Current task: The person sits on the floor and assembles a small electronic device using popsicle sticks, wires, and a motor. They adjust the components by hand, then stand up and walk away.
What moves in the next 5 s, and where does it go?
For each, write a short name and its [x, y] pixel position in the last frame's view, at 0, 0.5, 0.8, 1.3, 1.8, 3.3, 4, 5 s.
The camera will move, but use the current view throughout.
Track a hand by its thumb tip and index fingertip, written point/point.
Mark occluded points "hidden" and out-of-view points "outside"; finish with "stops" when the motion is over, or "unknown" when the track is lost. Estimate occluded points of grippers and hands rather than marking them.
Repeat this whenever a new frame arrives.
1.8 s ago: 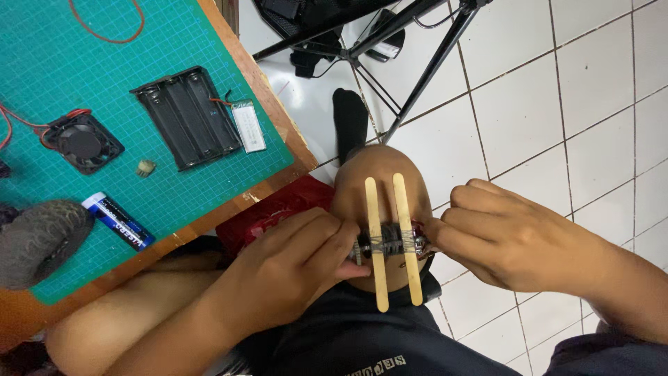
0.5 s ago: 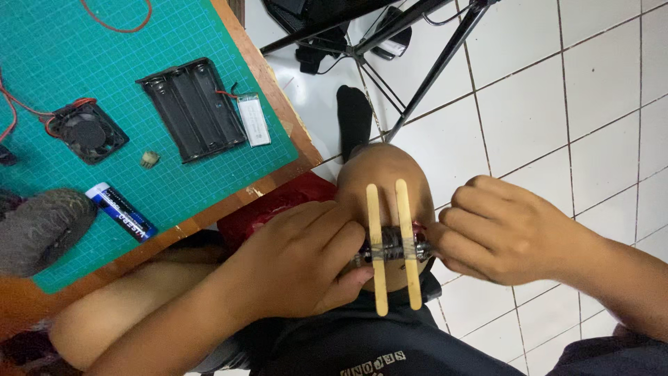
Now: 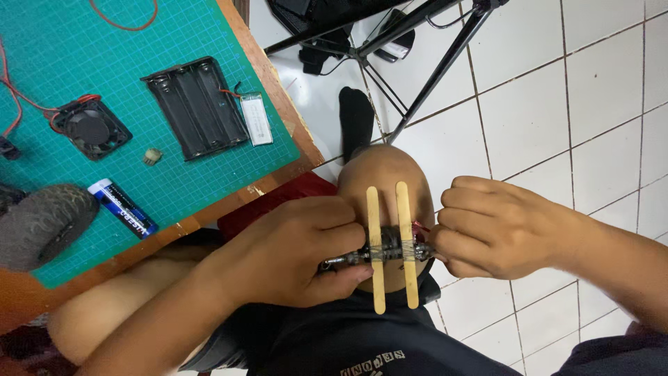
motor with two popsicle sticks tied on: [391, 248] [396, 251] [395, 248] [398, 233] [403, 237] [408, 251] [409, 232] [406, 247]
metal shaft with gear: [349, 258] [359, 265] [363, 262] [363, 240] [369, 240] [374, 263] [370, 235] [363, 256]
small metal shaft coupling: [428, 252] [434, 252] [436, 248] [440, 222] hidden [450, 253] [442, 225] [445, 243]
left hand: [367, 281]/[345, 259] [371, 285]/[353, 260] [366, 282]/[355, 251] [374, 262]/[358, 234] [378, 258]/[383, 225] [378, 279]/[370, 250] [384, 257]/[364, 223] [382, 271]/[364, 248]
right hand: [437, 241]/[452, 238] [442, 254]/[452, 251] [445, 251]/[466, 257] [448, 221]/[446, 203] [444, 218]/[475, 218] [462, 251]/[482, 243] [450, 226]/[446, 207] [451, 241]/[462, 239]

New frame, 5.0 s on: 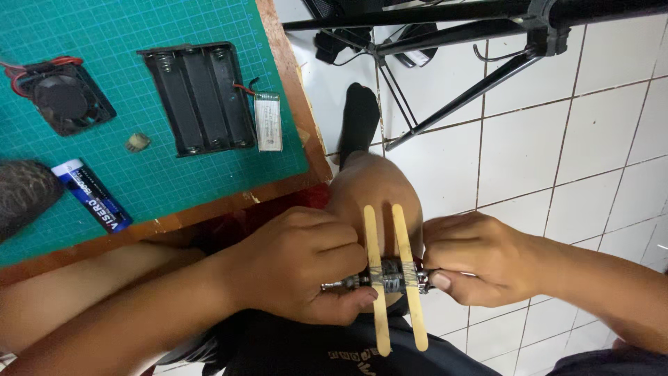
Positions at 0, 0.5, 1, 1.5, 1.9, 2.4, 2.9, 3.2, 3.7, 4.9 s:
motor with two popsicle sticks tied on: [392, 277] [385, 267] [386, 257] [384, 254] [386, 253] [392, 256] [396, 248] stops
metal shaft with gear: [351, 282] [352, 270] [348, 262] [347, 253] [351, 250] [366, 261] [359, 250] [355, 249] [352, 261] [359, 263]
small metal shaft coupling: [428, 277] [432, 256] [424, 248] [419, 247] [422, 250] [426, 254] [431, 240] [428, 247] [427, 251] [423, 250]
left hand: [368, 301]/[353, 274] [363, 291]/[350, 263] [366, 280]/[364, 249] [360, 278]/[352, 245] [360, 275]/[346, 246] [367, 287]/[367, 239] [373, 277]/[359, 239] [370, 269]/[362, 244] [368, 283]/[360, 255] [371, 273]/[375, 244]
right hand: [435, 276]/[444, 275] [435, 264]/[440, 245] [434, 245]/[436, 232] [429, 235]/[443, 229] [431, 238]/[449, 238] [437, 264]/[446, 264] [435, 245]/[437, 233] [434, 253]/[449, 245] [434, 252]/[462, 259] [420, 251]/[433, 255]

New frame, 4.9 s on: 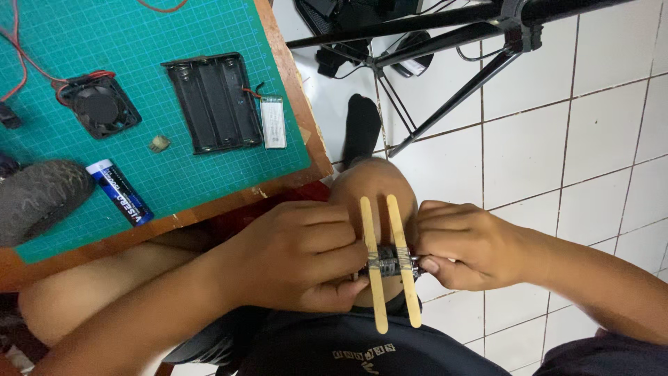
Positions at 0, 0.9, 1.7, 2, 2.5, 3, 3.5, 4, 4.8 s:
motor with two popsicle sticks tied on: [388, 261] [394, 264] [394, 257] [393, 251] [390, 245] [398, 240] [399, 235] [397, 233] [391, 236]
metal shaft with gear: [356, 275] [355, 268] [357, 266] [357, 260] [355, 252] [364, 241] [365, 235] [366, 237] [356, 244]
small metal shaft coupling: [420, 260] [424, 263] [426, 254] [425, 247] [421, 239] [426, 235] [430, 228] [428, 230] [419, 231]
left hand: [367, 284]/[371, 255] [369, 290]/[358, 266] [367, 287]/[365, 252] [367, 284]/[363, 244] [371, 275]/[359, 240] [356, 258]/[344, 240] [358, 250]/[346, 239] [371, 258]/[369, 226] [370, 260]/[351, 245]
right hand: [417, 261]/[430, 264] [426, 254]/[438, 244] [429, 264]/[433, 249] [430, 257]/[428, 245] [422, 247]/[421, 226] [428, 239]/[431, 226] [428, 232]/[434, 216] [423, 238]/[423, 222] [428, 232]/[424, 219]

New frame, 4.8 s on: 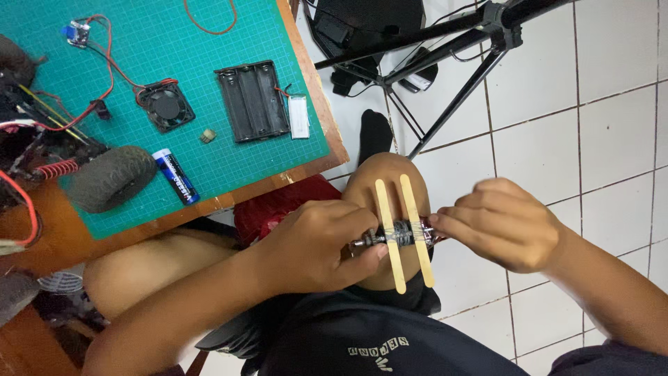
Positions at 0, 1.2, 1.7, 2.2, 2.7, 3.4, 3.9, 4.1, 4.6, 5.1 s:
motor with two popsicle sticks tied on: [403, 232] [391, 228] [391, 222] [399, 224] [399, 224] [400, 216] [407, 232] [354, 284] outside [130, 329]
metal shaft with gear: [368, 240] [359, 235] [356, 231] [363, 230] [358, 232] [333, 225] [287, 228] [243, 230] [223, 253] [232, 257]
small metal shaft coupling: [431, 227] [445, 213] [467, 185] [457, 211] [455, 213] [465, 195] [495, 157] [494, 141] [318, 99] [306, 82]
left hand: [383, 255]/[364, 241] [375, 253]/[363, 228] [371, 249]/[364, 221] [374, 251]/[369, 218] [366, 246]/[360, 224] [341, 240]/[332, 212] [294, 241]/[286, 220] [256, 240]/[246, 216] [245, 250]/[208, 249] [245, 266]/[226, 243]
right hand: [440, 228]/[435, 213] [442, 221]/[439, 205] [465, 182]/[461, 191] [408, 229]/[449, 214] [405, 226]/[445, 217] [413, 209]/[454, 200] [441, 174]/[480, 164] [430, 152]/[471, 153] [294, 119]/[317, 108] [293, 100]/[300, 90]

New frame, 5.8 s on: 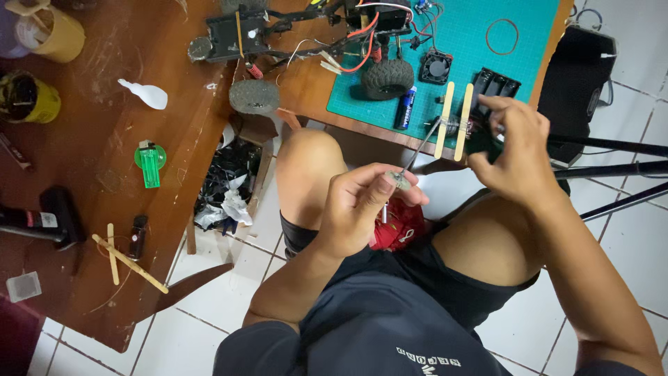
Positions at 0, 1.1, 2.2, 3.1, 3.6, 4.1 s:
metal shaft with gear: [398, 181] [342, 239] [443, 293] [482, 313] [489, 332] [492, 338]
left hand: [386, 180]/[411, 182] [345, 247]/[334, 226] [449, 314]/[443, 265] [522, 357]/[484, 281] [513, 363]/[471, 294] [530, 373]/[481, 301]
right hand: [481, 149]/[497, 129] [484, 107]/[493, 97] [483, 267]/[489, 255] [499, 304]/[522, 292] [497, 334]/[535, 325] [494, 334]/[536, 330]

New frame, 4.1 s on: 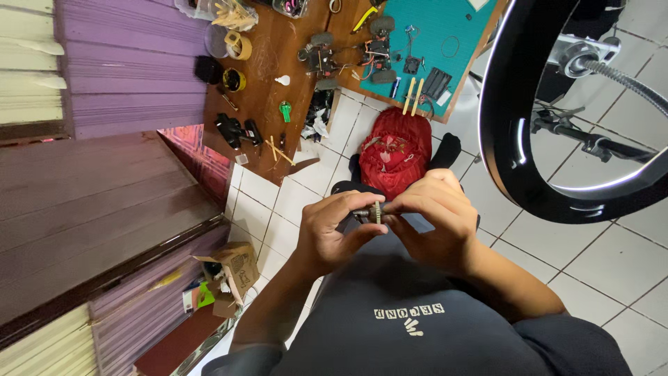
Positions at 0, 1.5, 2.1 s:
metal shaft with gear: [376, 212] [358, 191] [420, 278]
left hand: [388, 229]/[379, 197] [360, 211]/[366, 183] [412, 287]/[441, 281]
right hand: [382, 214]/[391, 208] [362, 202]/[371, 194] [417, 289]/[416, 285]

